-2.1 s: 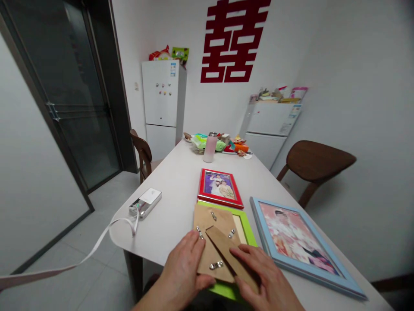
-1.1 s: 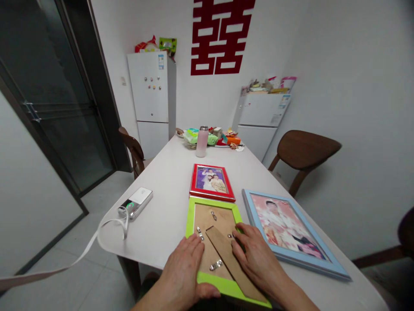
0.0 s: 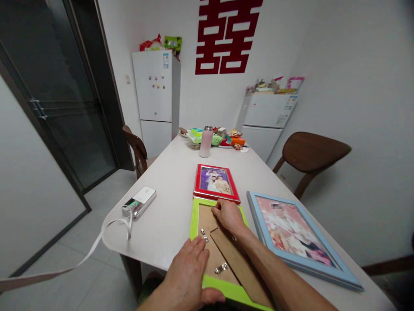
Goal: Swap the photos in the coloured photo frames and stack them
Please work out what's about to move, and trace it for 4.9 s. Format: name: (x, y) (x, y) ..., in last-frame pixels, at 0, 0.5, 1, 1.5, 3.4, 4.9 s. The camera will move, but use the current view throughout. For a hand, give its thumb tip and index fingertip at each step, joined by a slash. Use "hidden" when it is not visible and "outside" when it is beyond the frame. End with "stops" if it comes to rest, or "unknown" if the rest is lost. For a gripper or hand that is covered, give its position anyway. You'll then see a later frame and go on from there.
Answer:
green photo frame: (220, 245) (221, 246) (221, 246) (223, 247) (319, 232) (296, 229)
red photo frame: (216, 181) (216, 181) (216, 181) (216, 181) (216, 181) (211, 197)
purple wedding photo with cream backing sheet: (216, 181) (216, 181) (216, 181) (216, 181) (216, 181) (212, 196)
left hand: (227, 307)/(211, 252) (223, 307)/(212, 255) (225, 308)/(214, 262) (227, 309)/(213, 263) (291, 255)/(273, 234) (203, 202)/(202, 197)
right hand: (215, 207)/(216, 209) (207, 227)/(204, 232) (208, 239)/(201, 240) (230, 294)/(217, 276) (354, 244)/(351, 234) (213, 222)/(209, 211)

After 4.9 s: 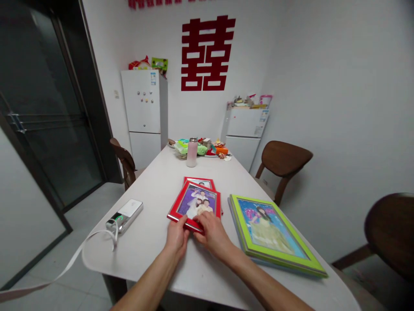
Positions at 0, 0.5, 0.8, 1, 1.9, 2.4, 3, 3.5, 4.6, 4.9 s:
red photo frame: (197, 206) (209, 245) (204, 256) (200, 259) (199, 260) (200, 259) (197, 257) (199, 257) (204, 260) (203, 259)
brown backing board: hidden (199, 253) (201, 260) (198, 260) (192, 258) (192, 258) (189, 254) (190, 256) (146, 247) (139, 249)
purple wedding photo with cream backing sheet: (197, 205) hidden hidden hidden hidden hidden hidden hidden (203, 259) (203, 259)
left hand: (187, 211)/(187, 206) (206, 297)/(220, 262) outside/(223, 287) (219, 310)/(221, 293) (176, 250)/(178, 228) (174, 238)/(180, 233) (173, 250)/(177, 230) (176, 246)/(176, 230) (138, 237)/(137, 228) (164, 253)/(167, 234)
right hand: (197, 230)/(193, 219) (227, 223)/(217, 214) (221, 246)/(217, 227) (222, 252)/(217, 238) (198, 224)/(196, 226) (194, 225)/(190, 220) (194, 280)/(187, 282) (206, 265)/(201, 245) (228, 256)/(226, 231) (226, 250)/(230, 227)

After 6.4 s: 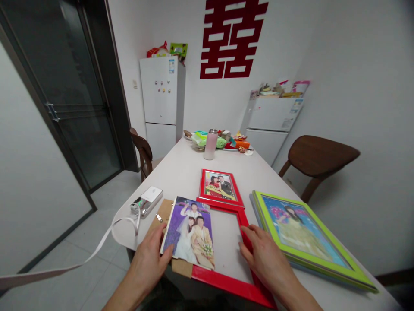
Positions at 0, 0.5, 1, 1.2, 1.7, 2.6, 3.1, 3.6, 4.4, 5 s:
brown backing board: (162, 226) (162, 226) (162, 226) (162, 226) (162, 226) (168, 233) (217, 243) (229, 240) (230, 238) (226, 238)
purple wedding photo with cream backing sheet: (190, 232) (191, 229) (207, 220) (227, 238) (225, 239) (226, 244) (226, 244) hidden hidden hidden
left hand: (170, 244)/(170, 225) (194, 265)/(202, 233) (198, 228)/(200, 213) (202, 233)/(197, 212) (208, 266)/(208, 235) (154, 258)/(160, 232) (203, 275)/(202, 241) (220, 274)/(215, 248) (226, 302)/(216, 258) (225, 304)/(215, 267)
right hand: (242, 241)/(240, 228) (206, 227)/(200, 219) (221, 220)/(213, 215) (240, 225)/(232, 213) (239, 222)/(231, 214) (173, 267)/(173, 235) (239, 277)/(227, 244) (249, 281)/(236, 251) (243, 240)/(237, 237) (231, 271)/(217, 267)

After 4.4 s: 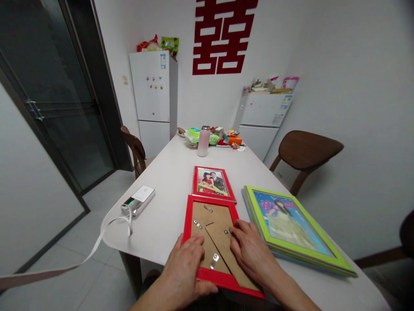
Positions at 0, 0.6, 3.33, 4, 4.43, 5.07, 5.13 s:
red photo frame: (217, 238) (215, 239) (290, 220) stops
red photo frame: (213, 182) (213, 182) (213, 182) (210, 233) (208, 212) (203, 225) (203, 226)
photo of couple in red dress and dark suit: (213, 181) (213, 181) (213, 181) (211, 230) (205, 207) hidden hidden
left hand: (217, 298)/(207, 255) (216, 301)/(206, 264) (240, 213)/(233, 196) (219, 288)/(219, 263) (205, 246)/(211, 229) (178, 243)/(173, 223) (178, 247)/(174, 227)
right hand: (234, 236)/(228, 233) (221, 267)/(208, 264) (307, 204)/(304, 200) (234, 240)/(231, 223) (236, 230)/(234, 211) (209, 243)/(208, 225) (211, 244)/(208, 226)

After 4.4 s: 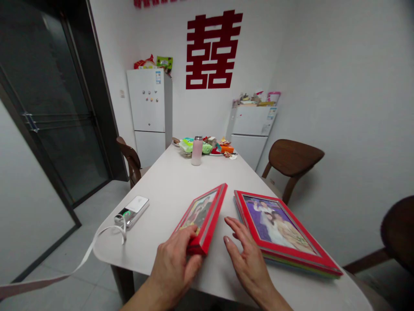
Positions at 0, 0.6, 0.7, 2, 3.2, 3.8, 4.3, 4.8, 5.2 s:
red photo frame: (201, 220) (197, 234) (197, 236) (204, 240) (202, 239) (204, 240) (205, 241) (201, 235) (201, 233)
brown backing board: hidden (194, 232) (194, 234) (202, 238) (197, 235) (199, 237) (200, 238) (208, 234) (211, 232)
left hand: (195, 253)/(201, 236) (171, 252)/(167, 232) (171, 257)/(168, 236) (194, 256)/(187, 229) (175, 250)/(179, 228) (173, 250)/(178, 228) (174, 251)/(179, 228) (180, 245)/(183, 225) (187, 241)/(183, 225)
right hand: (226, 237)/(224, 218) (202, 251)/(201, 233) (203, 253)/(201, 235) (217, 229)/(214, 230) (193, 255)/(188, 259) (182, 222)/(181, 226) (198, 209)/(199, 213) (202, 219)/(202, 218) (208, 246)/(210, 233)

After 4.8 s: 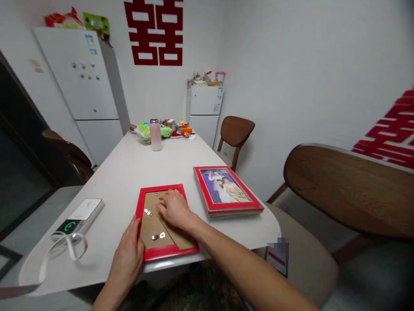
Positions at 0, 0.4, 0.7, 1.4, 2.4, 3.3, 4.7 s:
red photo frame: (165, 219) (166, 218) (163, 228) (165, 223) (167, 222) (163, 219) (163, 227)
brown backing board: (164, 219) (170, 216) (159, 210) (78, 245) (60, 248) stops
photo of couple in red dress and dark suit: hidden hidden hidden (164, 222) (164, 222) (165, 214) (136, 230)
left hand: (139, 239)/(141, 218) (145, 233)/(142, 218) (147, 229)/(142, 217) (81, 245)/(89, 238) (126, 254)/(128, 230) (172, 248)/(157, 213) (109, 254)/(109, 234)
right hand: (159, 206)/(161, 204) (167, 229)/(169, 216) (164, 221)/(165, 210) (182, 216)/(182, 206) (182, 217)/(182, 204) (176, 203)/(183, 185) (159, 219)/(161, 204)

